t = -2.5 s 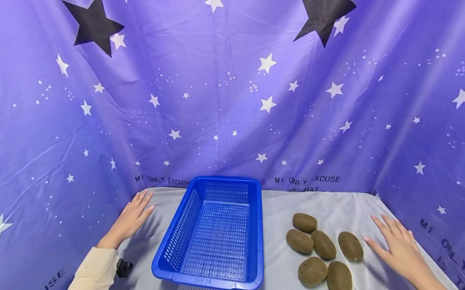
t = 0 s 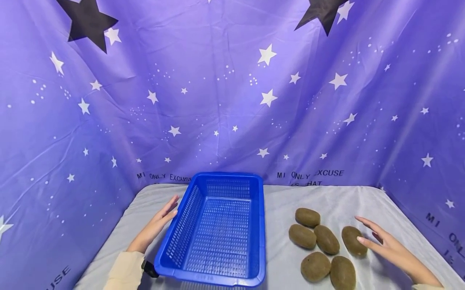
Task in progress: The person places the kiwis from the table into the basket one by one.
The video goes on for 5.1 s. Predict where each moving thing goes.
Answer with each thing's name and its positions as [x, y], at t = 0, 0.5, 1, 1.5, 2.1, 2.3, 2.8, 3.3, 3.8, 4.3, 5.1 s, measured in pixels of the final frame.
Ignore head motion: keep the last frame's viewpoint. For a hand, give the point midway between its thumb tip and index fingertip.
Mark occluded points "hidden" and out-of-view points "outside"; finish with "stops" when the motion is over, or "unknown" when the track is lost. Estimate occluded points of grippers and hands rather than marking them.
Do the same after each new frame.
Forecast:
brown kiwi: [354, 242] [354, 242] [354, 242] [354, 241] [352, 240] [353, 240] [351, 233] [337, 229] [325, 224] [311, 220] [297, 212]
right hand: [364, 228] [361, 230] [360, 235] [356, 238] [356, 238] [357, 238] [355, 232] [339, 227] [328, 221] [314, 217] [299, 209]

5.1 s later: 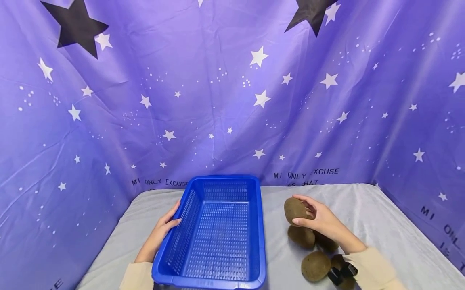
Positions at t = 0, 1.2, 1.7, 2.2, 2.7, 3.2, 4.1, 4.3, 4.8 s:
brown kiwi: [295, 211] [262, 210] [249, 216] [247, 217] [248, 218] [219, 269] stops
right hand: [297, 208] [263, 208] [249, 212] [246, 215] [246, 216] [248, 217] [283, 230] [292, 233] [313, 237]

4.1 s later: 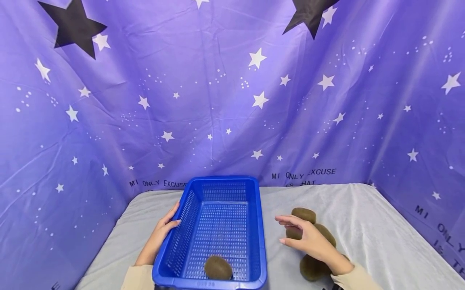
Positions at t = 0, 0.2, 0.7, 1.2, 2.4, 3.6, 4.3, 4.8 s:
brown kiwi: [341, 270] [341, 270] [341, 270] [341, 270] [340, 270] [341, 265] [325, 248] [312, 242]
right hand: [282, 229] [291, 233] [312, 237] [326, 242] [344, 265] [344, 262] [327, 245] [315, 238]

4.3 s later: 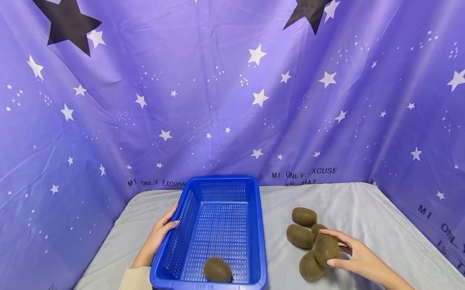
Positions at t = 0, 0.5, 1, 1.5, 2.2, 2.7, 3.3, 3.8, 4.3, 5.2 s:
brown kiwi: [327, 251] [313, 243] [299, 237] [287, 232] [276, 225] [266, 223] [255, 223] [252, 222] [216, 247] [216, 247]
right hand: [329, 246] [316, 239] [301, 234] [289, 230] [278, 223] [268, 220] [257, 220] [252, 219] [252, 219] [285, 228]

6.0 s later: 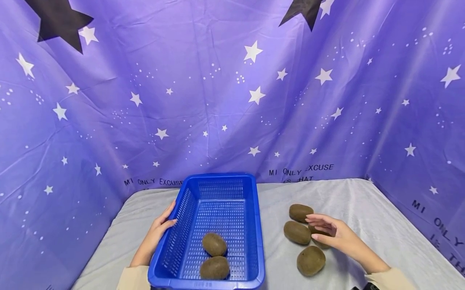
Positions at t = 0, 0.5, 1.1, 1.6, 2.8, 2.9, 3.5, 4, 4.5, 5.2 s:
brown kiwi: [320, 236] [320, 236] [320, 236] [320, 233] [322, 224] [321, 223] [308, 217] [295, 212] [279, 209] [260, 211]
right hand: [315, 227] [322, 225] [323, 226] [322, 230] [323, 220] [322, 219] [308, 212] [295, 208] [279, 205] [259, 207]

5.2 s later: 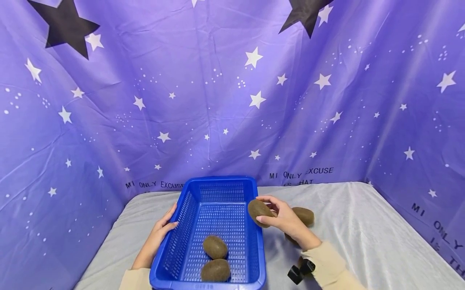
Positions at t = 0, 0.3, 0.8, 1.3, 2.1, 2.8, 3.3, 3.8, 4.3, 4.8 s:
brown kiwi: [261, 213] [256, 214] [251, 217] [249, 217] [227, 238] stops
right hand: [260, 209] [255, 210] [250, 213] [247, 214] [251, 216] [274, 219] [289, 224] [302, 231] [308, 240] [316, 250]

